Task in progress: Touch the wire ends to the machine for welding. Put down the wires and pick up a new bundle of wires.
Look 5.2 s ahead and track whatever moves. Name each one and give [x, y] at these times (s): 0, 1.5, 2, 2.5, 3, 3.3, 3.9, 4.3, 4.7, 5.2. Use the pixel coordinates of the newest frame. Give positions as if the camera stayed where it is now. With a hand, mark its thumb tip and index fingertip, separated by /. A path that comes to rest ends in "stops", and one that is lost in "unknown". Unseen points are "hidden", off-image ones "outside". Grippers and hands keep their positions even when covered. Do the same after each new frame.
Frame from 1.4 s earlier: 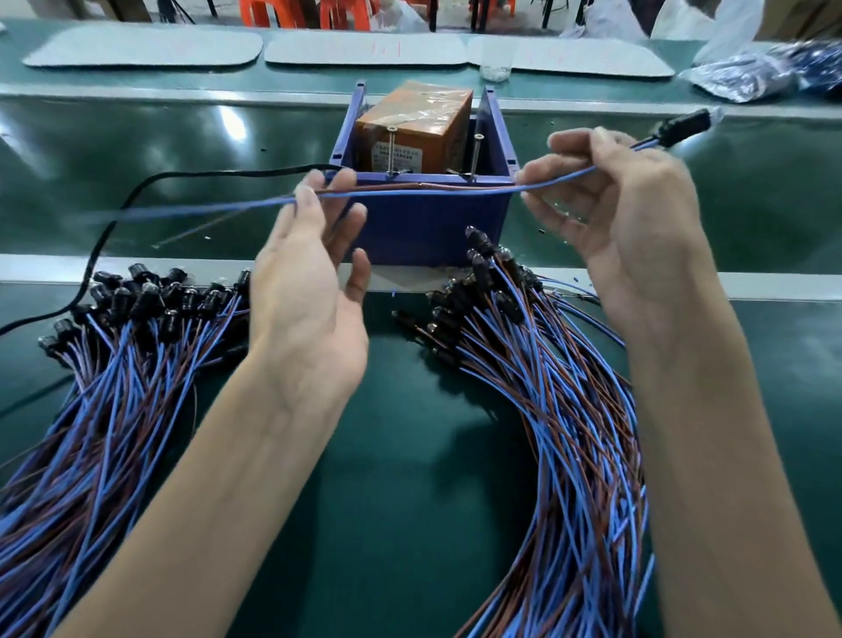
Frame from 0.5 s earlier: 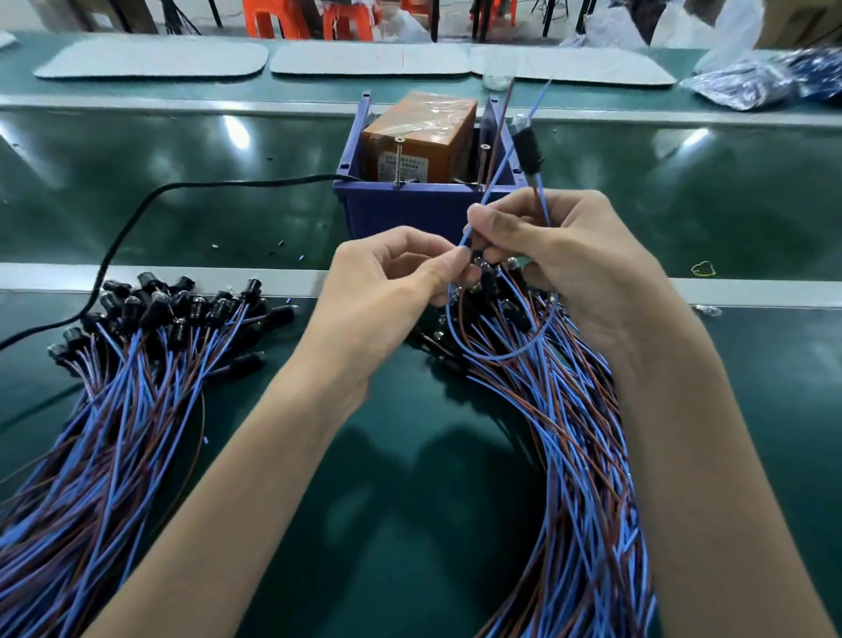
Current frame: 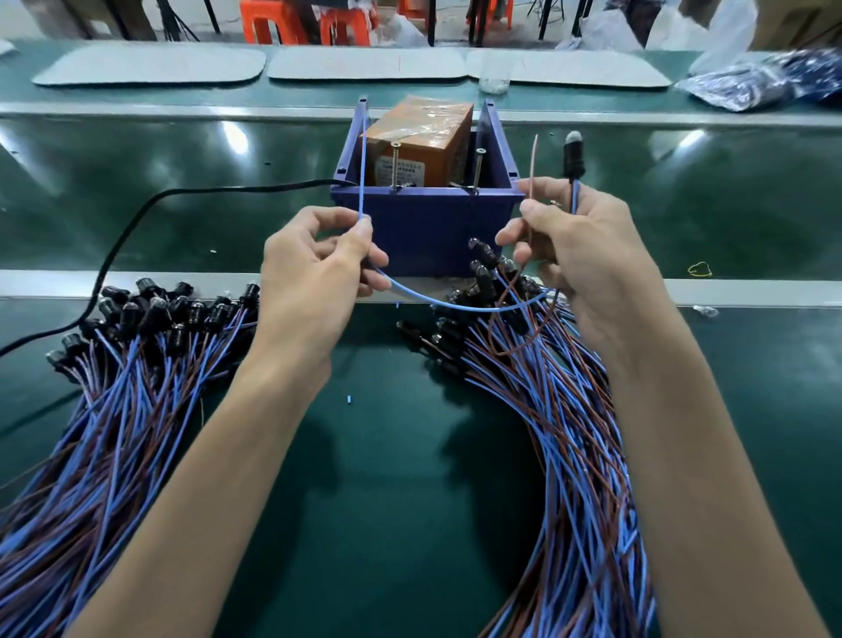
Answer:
small bulb with blue and brown wires: [484, 309] [476, 327] [474, 329] [476, 331] [478, 336] [478, 338] [482, 342] [482, 342] [497, 368] [504, 308]
left hand: [363, 214]/[366, 219] [365, 247]/[377, 213] [365, 249]/[378, 213] [370, 249]/[386, 214] [378, 252]/[399, 218] [382, 254]/[406, 219] [391, 255]/[414, 219] [386, 256]/[411, 220] [416, 250]/[425, 214] [503, 316]/[474, 241]
right hand: [523, 203]/[513, 186] [518, 218]/[498, 197] [515, 218]/[493, 200] [515, 220]/[494, 202] [517, 215]/[495, 205] [516, 215]/[493, 202] [516, 215]/[497, 208] [514, 213]/[494, 208] [477, 245]/[459, 248] [496, 182]/[453, 251]

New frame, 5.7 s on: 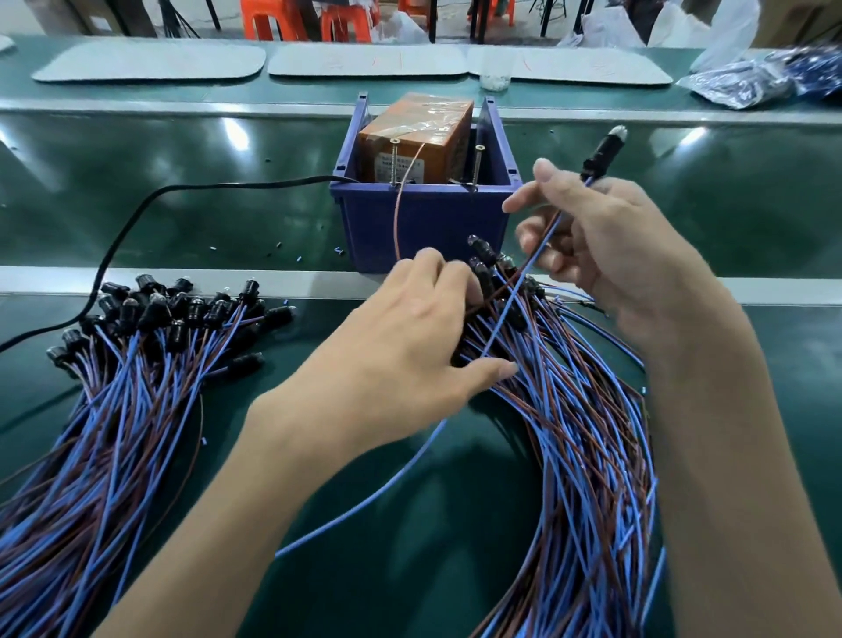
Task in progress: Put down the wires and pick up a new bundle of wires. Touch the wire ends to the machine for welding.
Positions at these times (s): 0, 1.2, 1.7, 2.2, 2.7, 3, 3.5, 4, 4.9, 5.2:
small bulb with blue and brown wires: [484, 353] [565, 347] hidden hidden hidden hidden hidden hidden hidden hidden
small bulb with blue and brown wires: hidden hidden hidden [445, 258] [482, 234] [452, 273] [465, 359] [476, 333] [483, 309] [492, 309]
left hand: [527, 361]/[489, 291] [261, 381]/[202, 381] [238, 349]/[221, 354] [451, 246]/[456, 239] [347, 201]/[380, 191] [371, 168]/[379, 169] [478, 249]/[439, 248] [411, 211]/[404, 189] [352, 236]/[348, 191] [347, 256]/[357, 199]
right hand: [533, 161]/[510, 208] [503, 293]/[530, 301] [489, 246]/[518, 265] [433, 214]/[426, 255] [586, 136]/[553, 128] [558, 114]/[517, 150] [435, 218]/[439, 238] [479, 189]/[458, 176] [522, 237]/[501, 204] [534, 222]/[512, 200]

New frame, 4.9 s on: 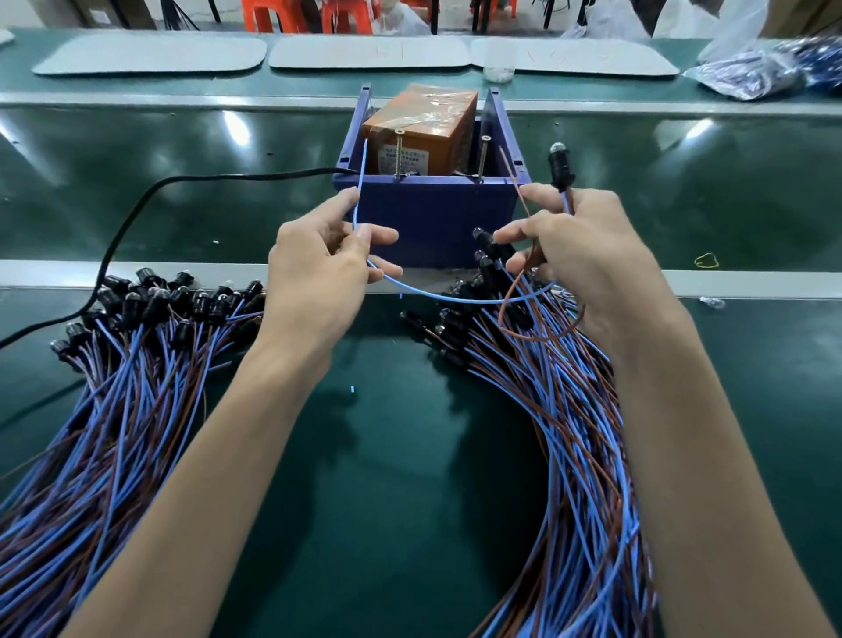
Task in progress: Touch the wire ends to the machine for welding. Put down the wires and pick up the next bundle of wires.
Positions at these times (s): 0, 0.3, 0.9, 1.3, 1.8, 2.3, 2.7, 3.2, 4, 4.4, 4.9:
small bulb with blue and brown wires: [489, 301] [498, 301] [501, 300] [501, 302] [506, 306] [504, 306] [496, 395] [490, 354] [569, 420] hidden hidden
left hand: [357, 228]/[352, 182] [351, 248]/[362, 190] [349, 249]/[383, 197] [349, 249]/[396, 201] [360, 244]/[407, 206] [360, 246]/[407, 201] [445, 283]/[440, 262] [547, 377]/[532, 363] [360, 356]/[317, 340] [291, 348]/[274, 345] [458, 174]/[458, 173]
right hand: [529, 228]/[508, 194] [541, 213]/[519, 191] [533, 203]/[508, 197] [534, 203]/[507, 198] [539, 205]/[509, 203] [535, 202]/[521, 200] [487, 255]/[457, 264] [544, 143]/[495, 236] [484, 333]/[517, 340] [462, 249]/[490, 278] [404, 271]/[399, 283]

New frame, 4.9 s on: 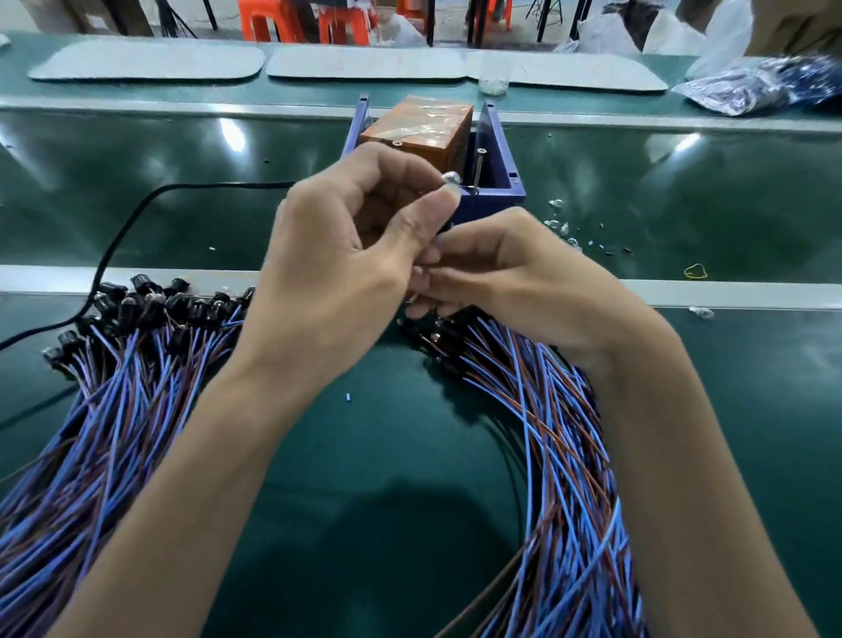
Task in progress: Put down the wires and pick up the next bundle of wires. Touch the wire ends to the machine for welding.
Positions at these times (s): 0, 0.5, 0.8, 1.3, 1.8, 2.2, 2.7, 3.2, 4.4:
small bulb with blue and brown wires: [414, 270] [480, 262] [496, 324] [509, 380] [516, 383] [512, 385] [497, 299] [491, 317] [506, 330]
left hand: [454, 187]/[453, 187] [400, 242]/[462, 253] [397, 216]/[423, 210] [491, 278]/[477, 286] [495, 287]/[471, 288] [500, 288]/[467, 289] [366, 227]/[371, 182] [352, 263]/[375, 219] [367, 272]/[406, 232]
right hand: [400, 280]/[395, 293] [575, 146]/[549, 157] [487, 193]/[478, 229] [444, 245]/[456, 262] [447, 262]/[460, 274] [436, 263]/[456, 277] [534, 188]/[536, 171] [539, 227]/[515, 202] [544, 220]/[516, 208]

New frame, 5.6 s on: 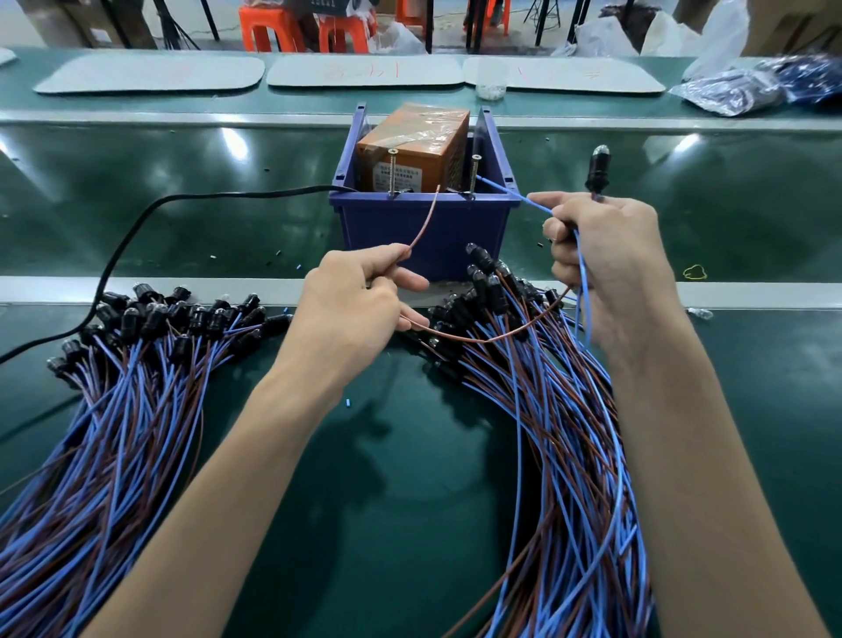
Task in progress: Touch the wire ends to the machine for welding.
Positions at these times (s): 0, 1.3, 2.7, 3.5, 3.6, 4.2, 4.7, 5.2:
small bulb with blue and brown wires: [507, 334] [503, 327] [518, 387] [503, 360] [502, 353] [494, 347] stops
left hand: [370, 282]/[411, 242] [349, 252]/[351, 268] [453, 306]/[438, 350] [365, 245]/[364, 229] [370, 236]/[364, 232] [379, 229]/[385, 235] stops
right hand: [556, 222]/[527, 206] [553, 243]/[521, 244] [476, 232]/[459, 229] [540, 231]/[516, 212] [540, 231]/[517, 210] [516, 235]/[490, 215] [527, 246]/[491, 222] [525, 242]/[491, 221]

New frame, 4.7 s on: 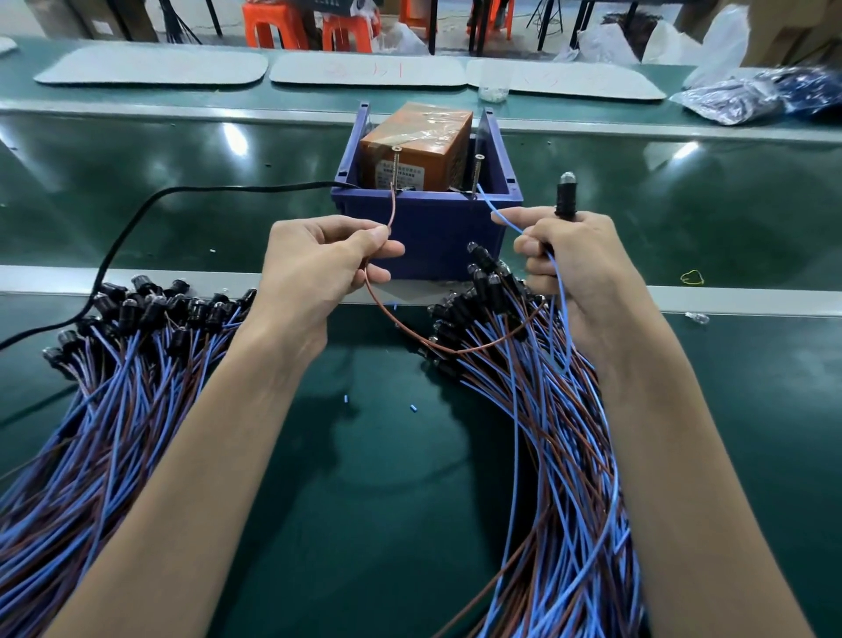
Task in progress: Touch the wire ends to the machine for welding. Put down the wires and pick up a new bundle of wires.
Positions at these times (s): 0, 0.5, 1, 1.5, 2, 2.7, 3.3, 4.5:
small bulb with blue and brown wires: [497, 342] [495, 344] [498, 342] [480, 382] [582, 389] hidden hidden hidden
small bulb with blue and brown wires: hidden hidden hidden hidden hidden hidden [338, 391] [470, 339]
left hand: [381, 226]/[388, 234] [383, 228]/[389, 234] [380, 226]/[391, 234] [467, 303]/[449, 322] [672, 519]/[561, 479] [223, 354]/[203, 358] [409, 260]/[405, 270] [441, 231]/[451, 233]
right hand: [528, 246]/[492, 221] [525, 241]/[492, 220] [527, 239]/[491, 225] [487, 175]/[466, 249] [488, 257]/[503, 260] [467, 286]/[521, 300] [416, 238]/[428, 271] [487, 184]/[473, 227]

